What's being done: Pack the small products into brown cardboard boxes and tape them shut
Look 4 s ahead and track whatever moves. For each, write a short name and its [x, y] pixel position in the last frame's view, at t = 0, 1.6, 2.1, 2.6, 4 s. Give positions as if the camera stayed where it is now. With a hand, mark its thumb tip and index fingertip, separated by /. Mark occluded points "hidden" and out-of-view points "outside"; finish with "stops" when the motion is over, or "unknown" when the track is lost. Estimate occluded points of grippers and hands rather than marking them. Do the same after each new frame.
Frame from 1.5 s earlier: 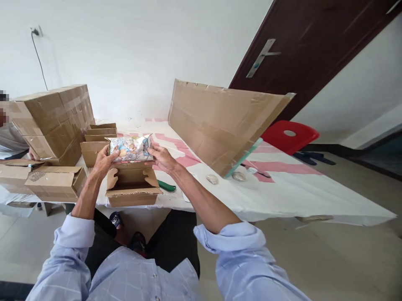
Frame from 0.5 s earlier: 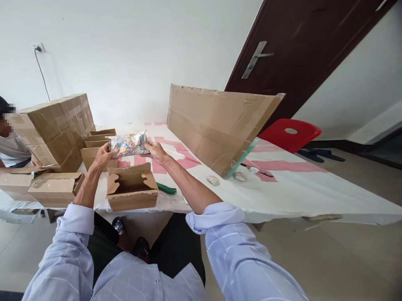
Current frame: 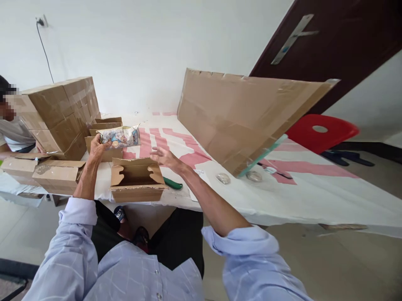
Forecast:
small brown cardboard box: [138, 181] [112, 138] [120, 132] stops
small brown cardboard box with printed flap: [60, 177] [60, 177] [60, 177] hidden [133, 184]
left hand: [116, 143]/[109, 139] [122, 148]/[120, 152] [139, 140]/[133, 133] unknown
right hand: [148, 157]/[149, 153] [162, 168]/[162, 165] [173, 182]/[174, 179] [172, 187]/[172, 185] [150, 186]/[151, 168]

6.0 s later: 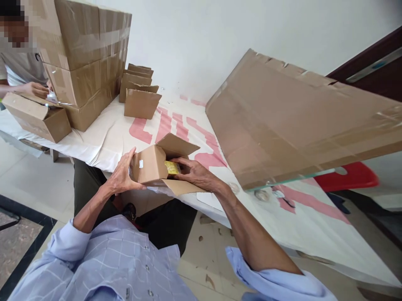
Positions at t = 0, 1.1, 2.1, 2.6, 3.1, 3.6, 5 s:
small brown cardboard box with printed flap: [162, 166] [174, 166] [177, 167] [177, 169] [180, 169] [167, 158] [153, 156]
yellow snack box: [172, 168] hidden hidden hidden hidden [177, 162] [152, 157]
small white sticker: hidden hidden hidden hidden [183, 164] [239, 147] [218, 169]
left hand: [145, 189]/[136, 146] [167, 191]/[161, 154] [168, 192]/[163, 155] [169, 193]/[167, 156] [168, 192]/[164, 155] [147, 179]/[140, 146] [135, 177]/[131, 150]
right hand: [170, 175]/[166, 164] [169, 163]/[167, 166] [172, 163]/[167, 164] [174, 161]/[168, 164] [188, 159]/[184, 166] [244, 147]/[243, 149] [221, 171]/[215, 170]

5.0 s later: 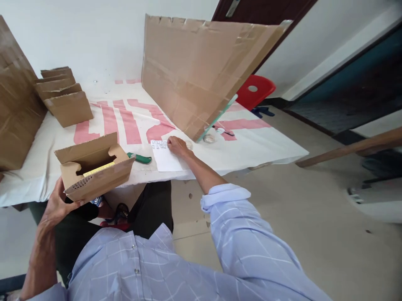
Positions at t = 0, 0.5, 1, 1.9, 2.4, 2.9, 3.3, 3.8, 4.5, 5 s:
small brown cardboard box with printed flap: [95, 169] [84, 181] [88, 177] [93, 169] [65, 138] [61, 137] [61, 137] [61, 137] [72, 137] [63, 117]
yellow snack box: [97, 170] hidden hidden [73, 152] [83, 153] [71, 158] [93, 169] [93, 165] [125, 128] [85, 130]
left hand: [85, 200]/[73, 175] [61, 215]/[61, 202] unknown
right hand: [170, 144]/[166, 145] [170, 144]/[167, 145] [108, 166]/[108, 169] [94, 147]/[83, 135] [99, 136]/[94, 128] [89, 135]/[91, 125] [105, 158]/[104, 150] [109, 160]/[107, 151] [133, 134]/[139, 128] [92, 133]/[97, 126]

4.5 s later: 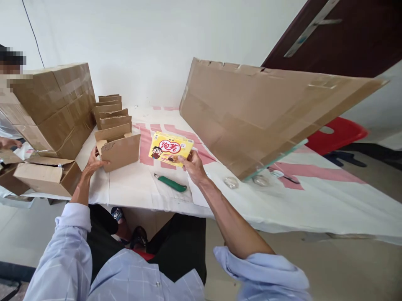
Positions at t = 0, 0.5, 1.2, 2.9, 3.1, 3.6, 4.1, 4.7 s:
small brown cardboard box with printed flap: [118, 148] [116, 128] stops
small taped brown cardboard box: [49, 176] [49, 176] [49, 176] [49, 176] [55, 182] [86, 186] [123, 187] [123, 187]
yellow snack box: [170, 149] [131, 144] [125, 143] hidden hidden hidden hidden hidden
left hand: [111, 162]/[103, 145] [104, 174]/[108, 163] [146, 216]/[148, 212] [87, 181]/[91, 149] [50, 189]/[61, 158] [93, 192]/[96, 169] [113, 194]/[104, 165] [107, 196]/[98, 177]
right hand: [177, 156]/[183, 151] [135, 147]/[139, 142] [158, 160]/[156, 161] [176, 198]/[176, 192] [174, 195]/[173, 189] [140, 184]/[138, 182] [149, 179]/[151, 172] [145, 176]/[143, 176]

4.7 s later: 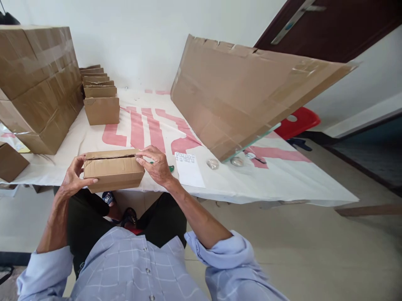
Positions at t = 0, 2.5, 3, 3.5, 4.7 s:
left hand: [98, 180]/[87, 161] [96, 173]/[88, 151] [98, 174]/[89, 152] [90, 168]/[92, 158] [106, 189]/[96, 155]
right hand: [136, 158]/[134, 158] [219, 156]/[216, 156] [218, 159]/[213, 158] [189, 149]/[185, 148] unknown

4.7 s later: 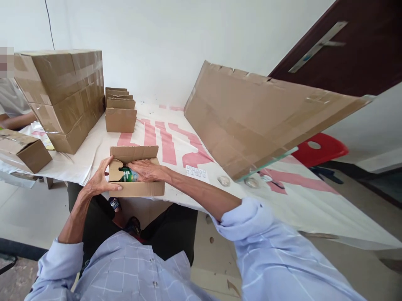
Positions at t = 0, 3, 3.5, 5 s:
small taped brown cardboard box: [136, 173] [147, 167] [147, 167] [136, 161]
green cylindrical can: hidden [139, 100] [154, 92] hidden
left hand: [122, 187]/[115, 155] [104, 76]/[118, 89] [131, 103]/[121, 75] unknown

